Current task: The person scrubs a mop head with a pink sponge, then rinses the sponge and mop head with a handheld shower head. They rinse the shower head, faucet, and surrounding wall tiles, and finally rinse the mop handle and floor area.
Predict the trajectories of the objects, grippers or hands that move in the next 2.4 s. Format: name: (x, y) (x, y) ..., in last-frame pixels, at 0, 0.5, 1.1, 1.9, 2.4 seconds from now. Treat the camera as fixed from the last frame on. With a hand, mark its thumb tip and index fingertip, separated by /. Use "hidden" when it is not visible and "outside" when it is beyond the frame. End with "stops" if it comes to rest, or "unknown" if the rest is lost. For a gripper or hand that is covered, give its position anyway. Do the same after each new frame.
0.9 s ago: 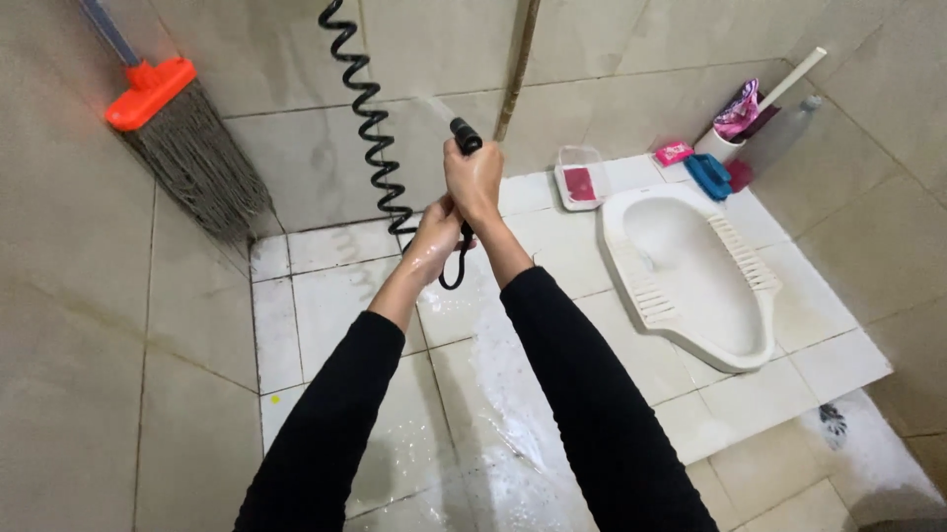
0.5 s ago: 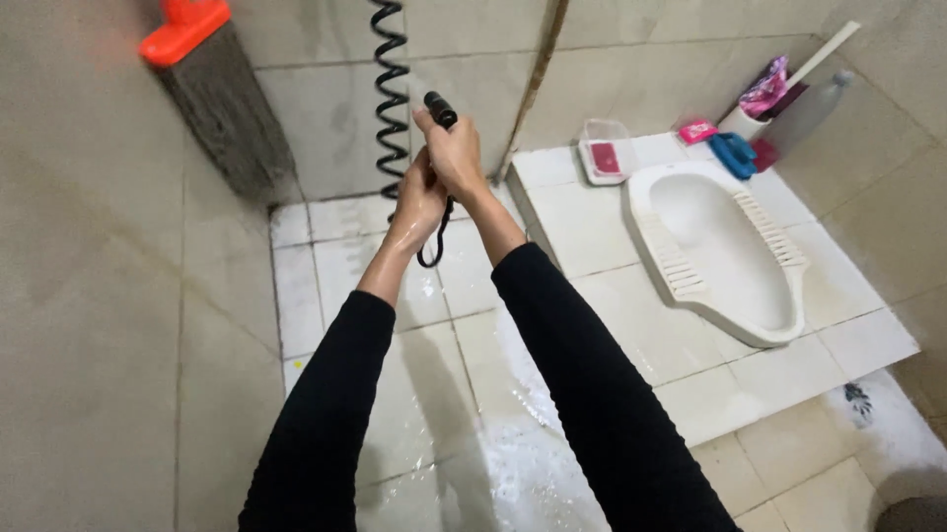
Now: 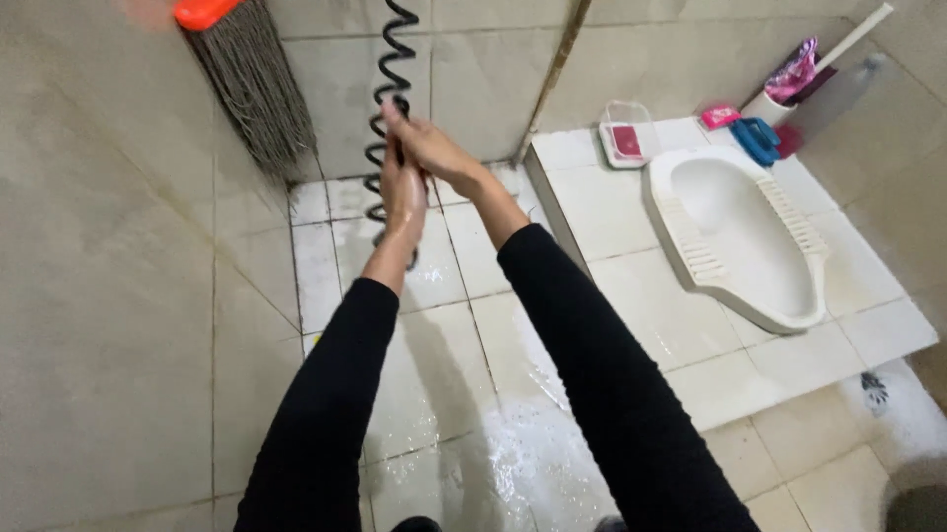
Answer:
black handheld shower sprayer with coiled hose: (401, 127) (451, 135) (463, 129) (479, 146) (485, 147)
left hand: (408, 143)/(397, 130) (451, 140)/(458, 170) (460, 135)/(468, 165) (477, 148)/(484, 181) (483, 149)/(487, 180)
right hand: (363, 103)/(377, 132) (570, 114)/(530, 127) (597, 120)/(549, 121) (618, 135)/(568, 141) (608, 144)/(561, 149)

